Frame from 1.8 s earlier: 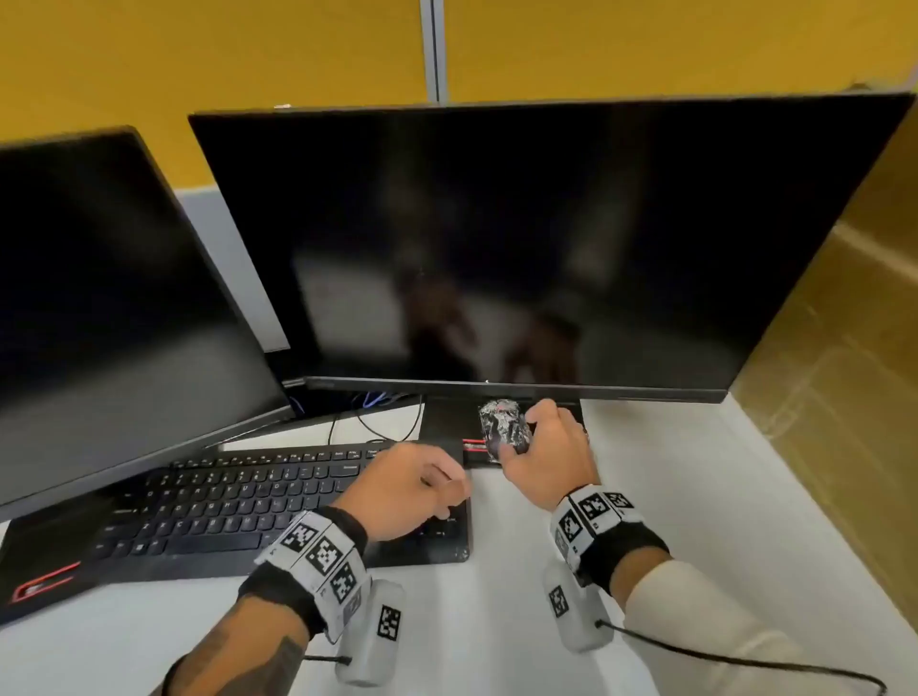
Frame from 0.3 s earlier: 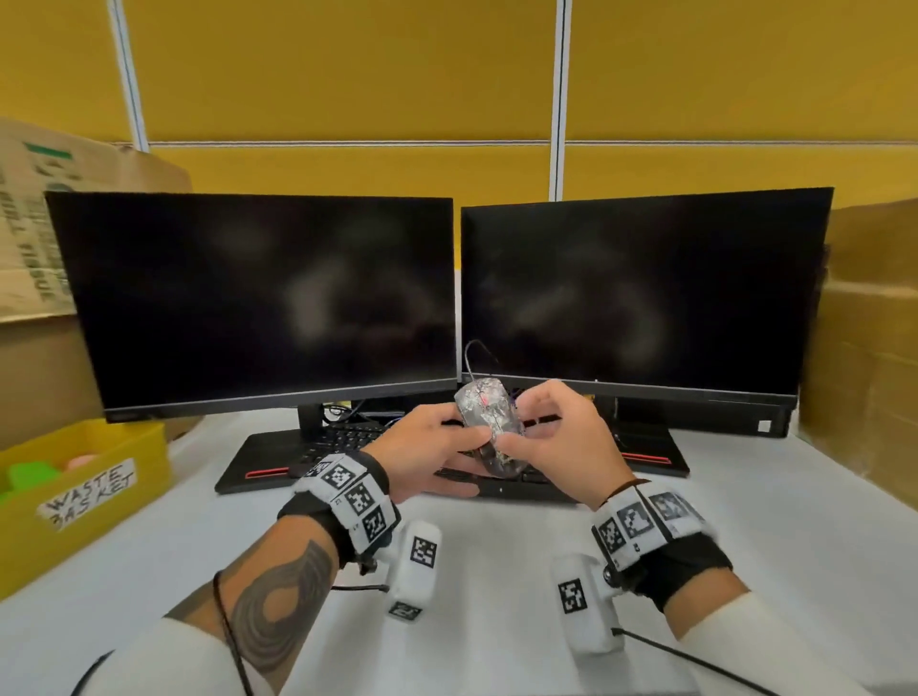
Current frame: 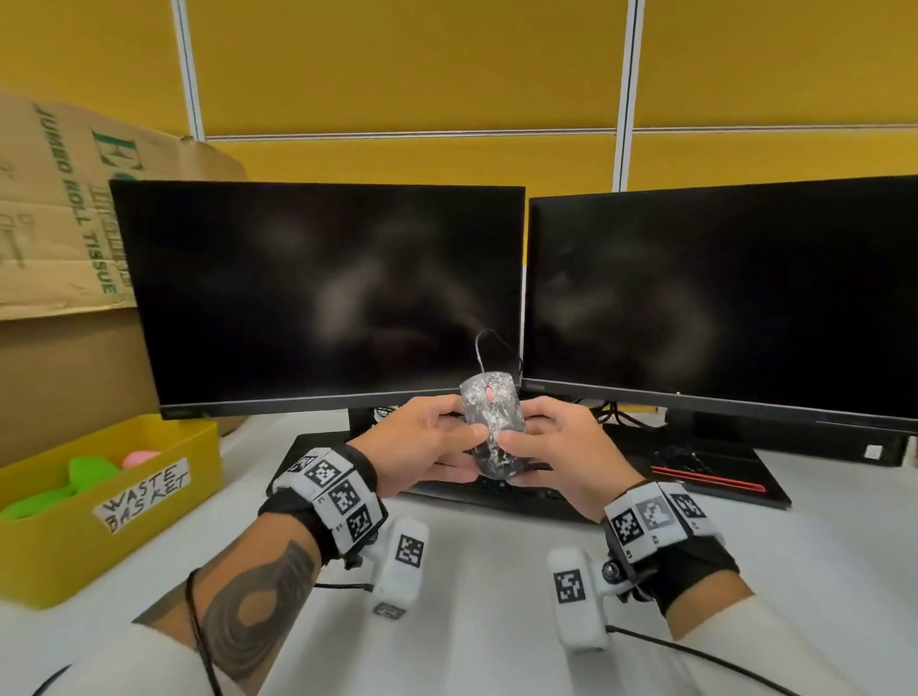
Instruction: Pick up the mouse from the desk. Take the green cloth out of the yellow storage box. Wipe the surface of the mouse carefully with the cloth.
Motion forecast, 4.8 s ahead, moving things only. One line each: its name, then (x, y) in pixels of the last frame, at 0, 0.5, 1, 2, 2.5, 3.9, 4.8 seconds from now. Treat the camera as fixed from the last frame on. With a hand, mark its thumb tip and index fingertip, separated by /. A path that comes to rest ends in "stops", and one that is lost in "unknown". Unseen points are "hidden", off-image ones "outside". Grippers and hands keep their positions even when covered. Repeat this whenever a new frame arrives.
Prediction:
black wired computer mouse: (492, 420) (424, 440) (370, 470) (399, 447) (473, 400) (477, 403) (493, 432)
green cloth: (75, 481) (75, 481) (75, 481) (149, 366) (384, 436) (490, 482) (508, 490)
left hand: (486, 428)/(498, 417) (345, 418)/(343, 423) (119, 449)/(94, 464) (146, 290)/(130, 291) (388, 344)/(369, 364) (480, 401)/(498, 404) (503, 433)/(513, 424)
right hand: (498, 440)/(502, 421) (425, 457)/(430, 444) (378, 492)/(376, 463) (404, 464)/(407, 444) (477, 418)/(481, 400) (531, 420)/(538, 430) (524, 405)/(512, 380)

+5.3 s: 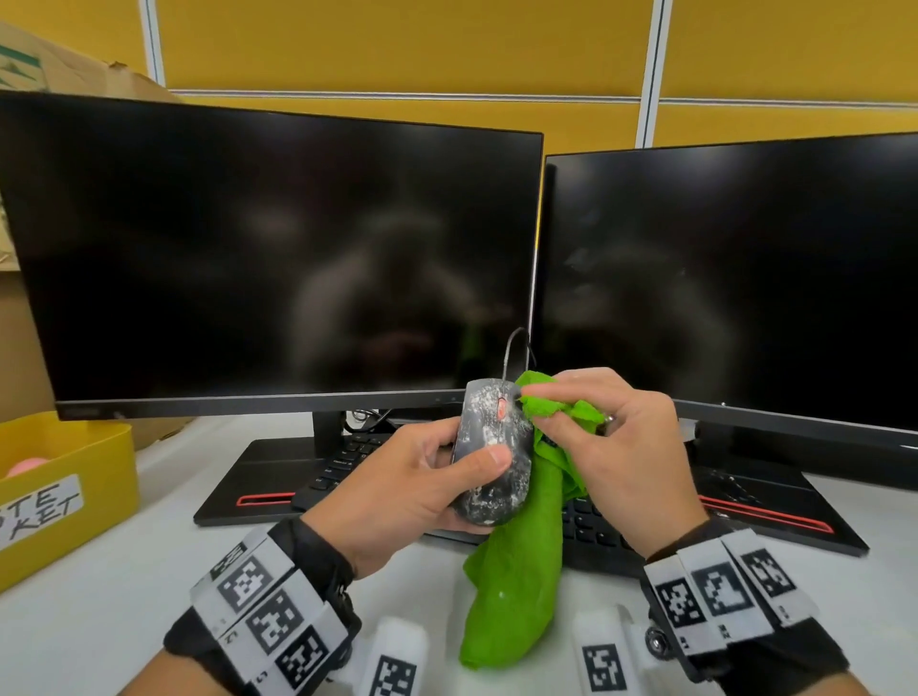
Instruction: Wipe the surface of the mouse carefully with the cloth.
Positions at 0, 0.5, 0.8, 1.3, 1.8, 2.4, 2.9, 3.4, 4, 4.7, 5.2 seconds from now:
black wired computer mouse: (492, 451) (489, 453) (500, 463) (496, 460) (503, 468) (498, 463) (494, 460) (488, 445) (503, 421) (515, 448) (494, 434)
green cloth: (526, 538) (546, 550) (557, 551) (560, 562) (567, 564) (565, 571) (559, 579) (570, 553) (554, 538) (557, 550) (560, 552)
left hand: (504, 455)/(519, 443) (503, 456)/(516, 443) (515, 469)/(524, 453) (508, 464)/(522, 451) (517, 469)/(529, 458) (513, 465)/(525, 459) (511, 462)/(526, 449) (491, 441)/(513, 442) (517, 451)/(526, 406) (526, 482)/(530, 425) (506, 463)/(513, 417)
right hand: (533, 415)/(526, 396) (519, 424)/(519, 410) (529, 417)/(527, 403) (536, 424)/(523, 416) (542, 416)/(538, 408) (528, 429)/(522, 422) (519, 435)/(516, 428) (550, 415)/(548, 404) (543, 414)/(541, 396) (539, 429)/(527, 415) (542, 449)/(523, 420)

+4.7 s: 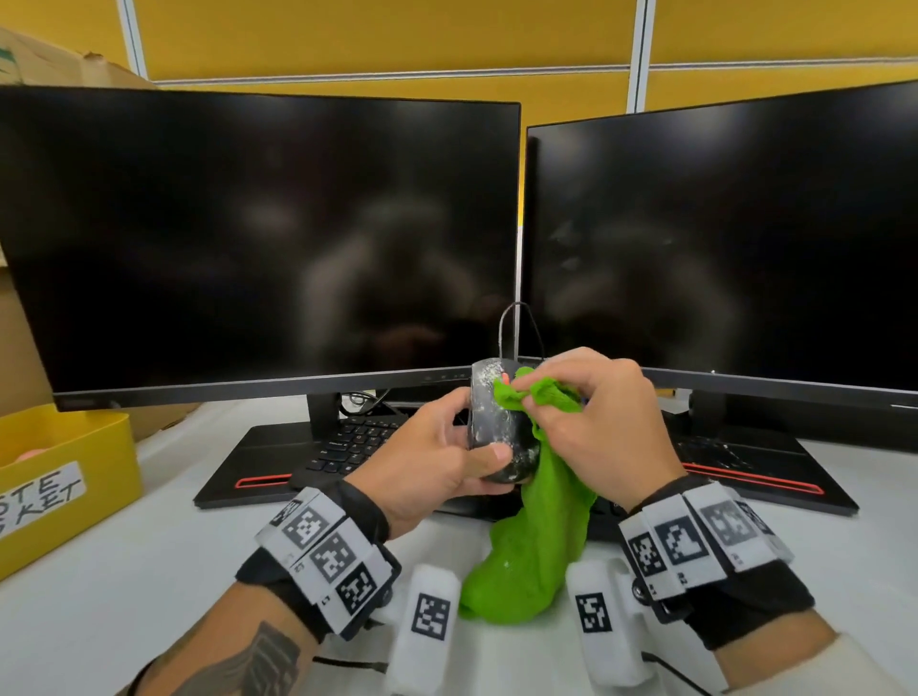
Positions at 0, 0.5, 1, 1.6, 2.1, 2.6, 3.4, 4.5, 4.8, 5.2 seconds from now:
black wired computer mouse: (501, 420) (480, 408) (483, 399) (479, 391) (477, 389) (477, 391) (470, 387) (492, 394) (480, 386) (488, 376)
left hand: (510, 452)/(516, 398) (492, 435)/(500, 391) (490, 430)/(502, 387) (488, 425)/(498, 380) (481, 408)/(482, 384) (489, 407)/(488, 383) (484, 401)/(483, 380) (497, 411)/(491, 382) (487, 402)/(484, 374) (489, 404)/(493, 362)
right hand: (523, 400)/(510, 387) (527, 420)/(507, 392) (514, 409)/(517, 397) (518, 408)/(507, 396) (537, 382)/(534, 374) (515, 413)/(511, 398) (508, 430)/(509, 422) (539, 407)/(539, 408) (531, 423)/(530, 414) (545, 397)/(565, 388)

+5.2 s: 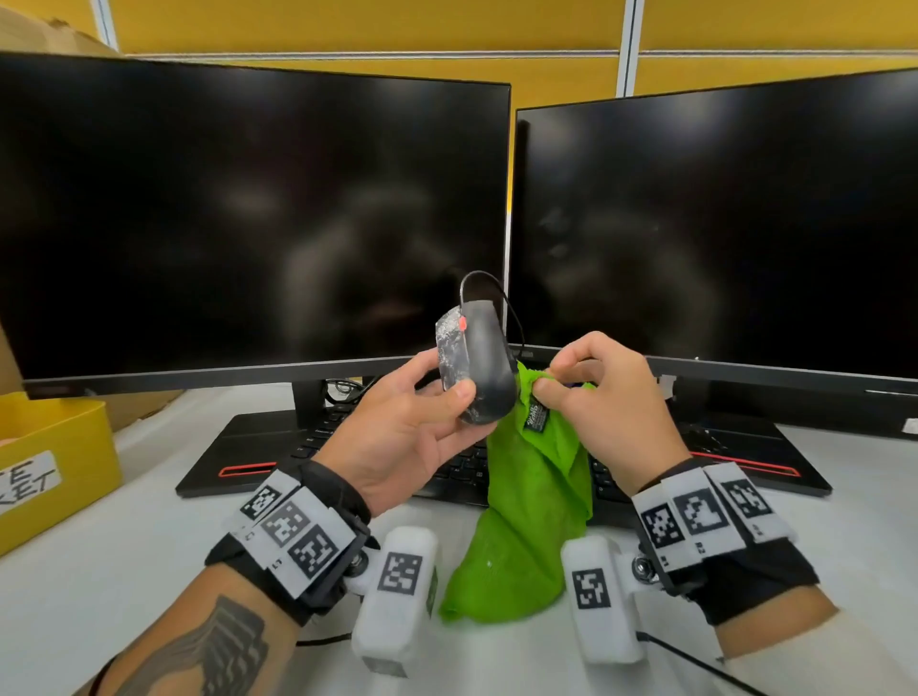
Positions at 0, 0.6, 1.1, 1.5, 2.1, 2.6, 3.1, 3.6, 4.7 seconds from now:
black wired computer mouse: (476, 362) (483, 385) (491, 388) (518, 411) (505, 400) (499, 385) (479, 364) (523, 363) (511, 417)
green cloth: (531, 499) (534, 481) (539, 482) (541, 492) (530, 495) (529, 492) (513, 500) (514, 504) (466, 444)
left hand: (477, 390)/(481, 348) (477, 402)/(491, 362) (482, 408)/(498, 369) (497, 428)/(518, 379) (485, 418)/(508, 367) (481, 407)/(492, 356) (469, 386)/(459, 341) (511, 423)/(470, 353) (448, 345)/(476, 350)
right hand: (533, 383)/(552, 373) (517, 376)/(517, 359) (523, 376)/(527, 365) (558, 365)/(568, 362) (548, 379)/(553, 367) (543, 371)/(542, 361) (527, 389)/(526, 383) (529, 354)/(510, 354) (503, 386)/(490, 396)

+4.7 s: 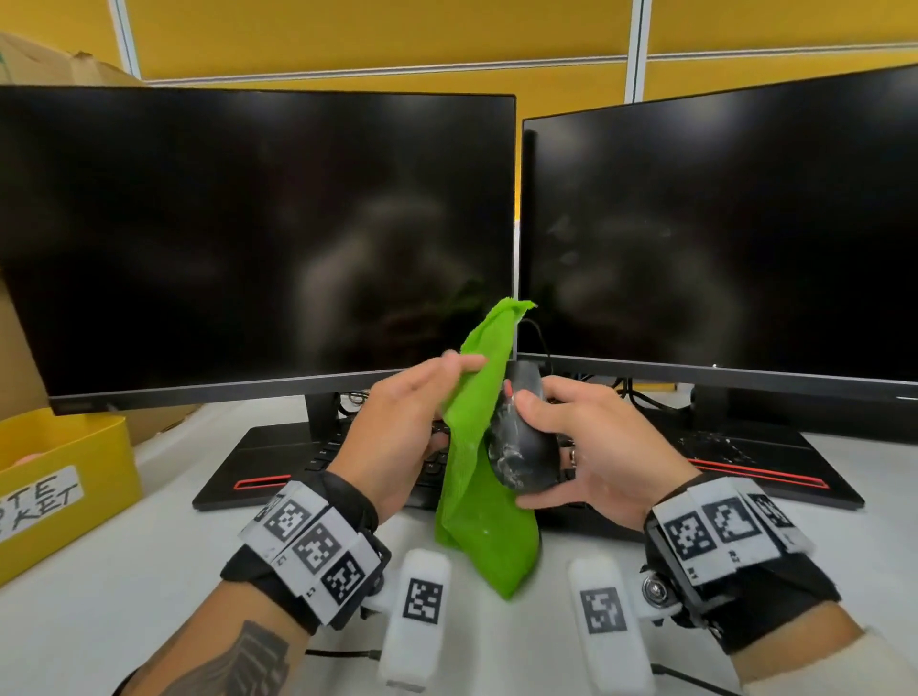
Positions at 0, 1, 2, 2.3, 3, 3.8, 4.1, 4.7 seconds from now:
black wired computer mouse: (522, 429) (524, 421) (518, 416) (532, 402) (540, 405) (540, 383) (534, 382) (531, 372)
green cloth: (476, 456) (488, 433) (484, 450) (495, 441) (512, 413) (505, 443) stops
left hand: (456, 357)/(485, 361) (491, 396)/(485, 352) (480, 389)/(471, 360) (507, 433)/(487, 364) (500, 410)/(507, 351) (509, 428)/(496, 367) (484, 408)/(487, 374) (488, 396)/(483, 371)
right hand: (512, 397)/(500, 407) (513, 389)/(492, 387) (516, 387)/(490, 391) (534, 370)/(508, 375) (539, 369)/(513, 380) (549, 360)/(520, 372) (549, 356)/(522, 363) (555, 353)/(529, 360)

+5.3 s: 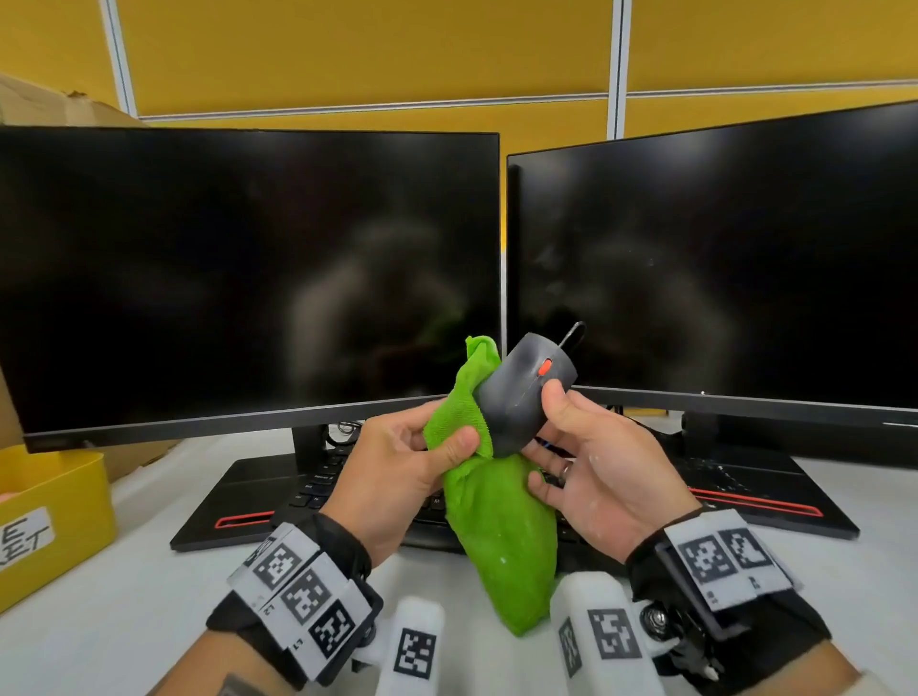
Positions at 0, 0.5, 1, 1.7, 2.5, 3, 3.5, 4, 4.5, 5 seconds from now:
black wired computer mouse: (521, 393) (516, 422) (505, 438) (492, 455) (499, 452) (505, 449) (521, 448) (508, 443) (524, 444) (522, 443)
green cloth: (491, 485) (492, 515) (472, 511) (437, 467) (450, 470) (456, 474) (467, 482) (454, 482) (468, 482) (468, 478)
left hand: (478, 433)/(480, 405) (485, 435)/(494, 401) (473, 429)/(473, 402) (458, 397)/(443, 381) (482, 413)/(471, 390) (489, 417)/(473, 401) (506, 435)/(483, 420) (490, 432)/(459, 423) (512, 460)/(476, 417) (505, 456)/(475, 409)
right hand: (544, 382)/(522, 387) (542, 391)/(519, 380) (519, 415)/(493, 421) (507, 430)/(465, 433) (493, 420)/(460, 427) (502, 410)/(471, 407) (522, 402)/(491, 404) (519, 413)/(492, 415) (524, 409)/(489, 408) (529, 413)/(497, 406)

